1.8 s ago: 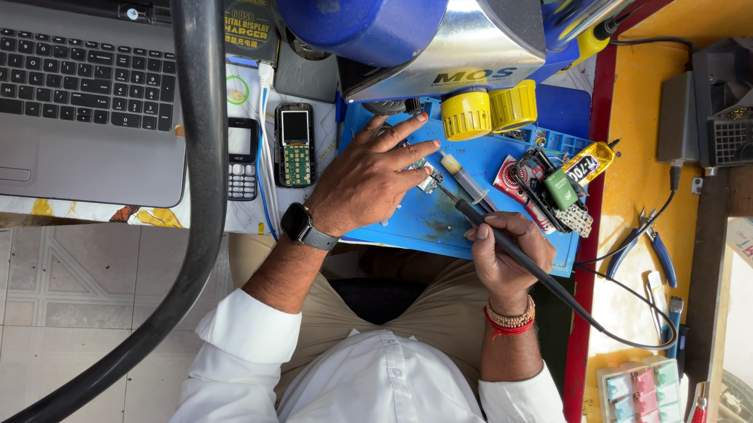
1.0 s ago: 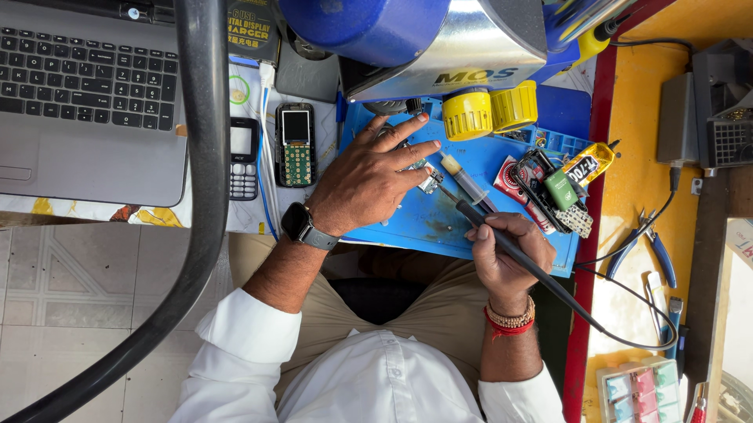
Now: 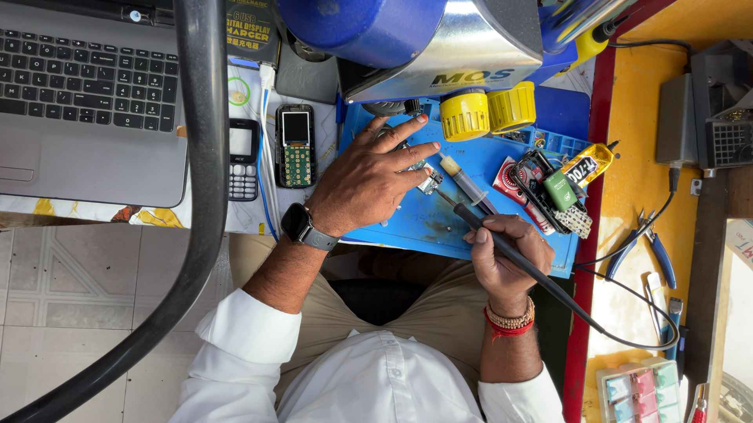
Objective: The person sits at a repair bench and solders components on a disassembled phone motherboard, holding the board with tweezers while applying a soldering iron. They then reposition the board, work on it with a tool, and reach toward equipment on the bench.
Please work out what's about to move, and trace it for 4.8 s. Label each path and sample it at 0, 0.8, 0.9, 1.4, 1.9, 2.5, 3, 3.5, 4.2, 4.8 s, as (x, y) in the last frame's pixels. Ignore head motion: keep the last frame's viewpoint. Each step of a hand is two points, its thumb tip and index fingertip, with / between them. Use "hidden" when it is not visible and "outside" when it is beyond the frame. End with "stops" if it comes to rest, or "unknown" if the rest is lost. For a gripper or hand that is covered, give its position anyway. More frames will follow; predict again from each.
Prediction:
black soldering iron: (505, 247) (507, 244) (507, 244) (511, 251) (534, 263) (544, 276) (547, 292) (595, 373) outside outside
phone motherboard with round speaker: (418, 167) (418, 167) (418, 167) (419, 168) (412, 172) (409, 171) (394, 174) stops
left hand: (414, 183)/(421, 180) (414, 183)/(421, 179) (413, 184)/(422, 179) (416, 185)/(423, 180) (415, 189)/(442, 162) (417, 187)/(442, 176) (409, 184)/(433, 173) (362, 321)/(372, 307) (363, 340)/(348, 333) (329, 336)/(317, 329)
right hand: (483, 224)/(492, 224) (485, 220)/(494, 222) (485, 221)/(494, 223) (490, 227)/(501, 227) (519, 238)/(531, 235) (532, 254)/(544, 251) (536, 269)/(548, 263) (594, 345)/(598, 346) outside outside

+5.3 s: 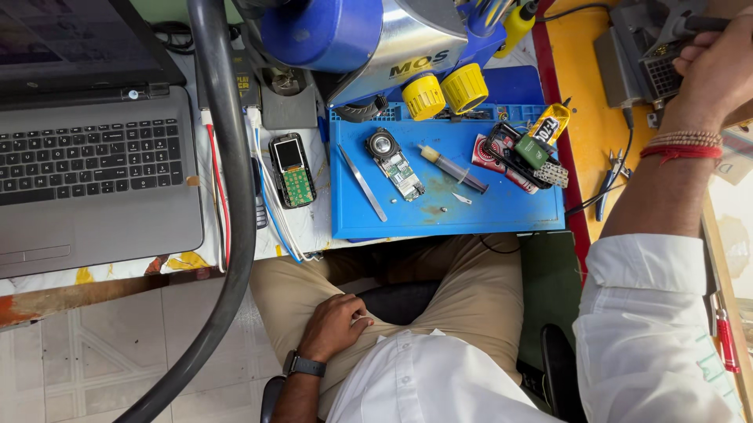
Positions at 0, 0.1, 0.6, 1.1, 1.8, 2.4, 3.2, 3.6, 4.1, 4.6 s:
black soldering iron: (706, 24) (711, 28) outside outside (713, 32) stops
left hand: (376, 320)/(362, 316) (377, 320)/(363, 316) (390, 316)/(377, 309) (412, 291)/(397, 283) (379, 327)/(364, 320) (379, 307)/(366, 307) (382, 291)/(368, 292) stops
right hand: outside outside/(724, 7) outside outside (751, 34)/(724, 54) (456, 205)/(458, 199) (476, 188)/(475, 180) (459, 192)/(459, 181) (414, 194)/(436, 151) (432, 191)/(445, 175)

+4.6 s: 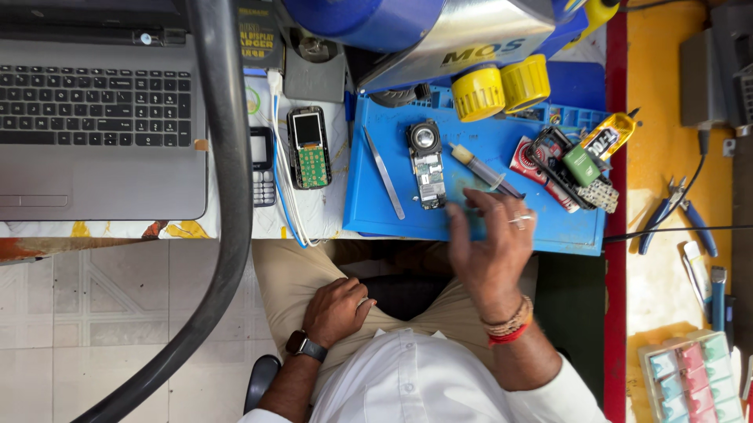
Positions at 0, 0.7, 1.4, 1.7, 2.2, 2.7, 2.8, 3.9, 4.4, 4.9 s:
metal tweezers: (384, 174) (384, 174) (384, 174) (384, 174) (384, 174) (384, 174) (384, 174) (384, 174) (384, 174) (376, 154)
left hand: (378, 299)/(364, 297) (379, 315)/(367, 311) (404, 275)/(403, 270) (424, 226)/(424, 219) (434, 211)/(439, 192) (428, 222)/(441, 201) (427, 226)/(440, 203) (362, 311)/(349, 295) (363, 313)/(349, 303) (359, 320)/(346, 307)
right hand: (451, 206)/(469, 191) (494, 257)/(492, 258) (462, 294)/(470, 294) (450, 299)/(452, 287) (450, 294)/(454, 282) (448, 294)/(452, 283) (449, 295)/(453, 283) (516, 227)/(522, 226) (427, 238)/(439, 234) (362, 197)/(379, 193)

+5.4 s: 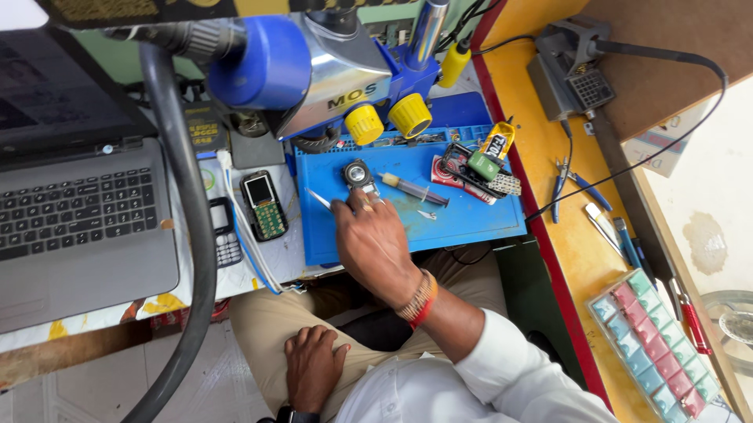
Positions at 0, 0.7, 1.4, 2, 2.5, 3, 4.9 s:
metal tweezers: (328, 204) (438, 207) (499, 217) (445, 219) (476, 257) (575, 245) (481, 219)
flux syringe: (413, 189) (414, 190) (481, 204) (487, 206) (481, 198) stops
left hand: (352, 342)/(338, 331) (356, 341)/(343, 331) (354, 334)/(340, 326) (354, 332)/(341, 323) (354, 334)/(341, 322) (359, 334)/(347, 322) (416, 401)/(389, 368)
right hand: (348, 225)/(340, 210) (433, 213)/(430, 184) (491, 213)/(489, 195) (444, 205)/(436, 201) (474, 236)/(476, 231) (580, 237)/(580, 227) (469, 205)/(474, 198)

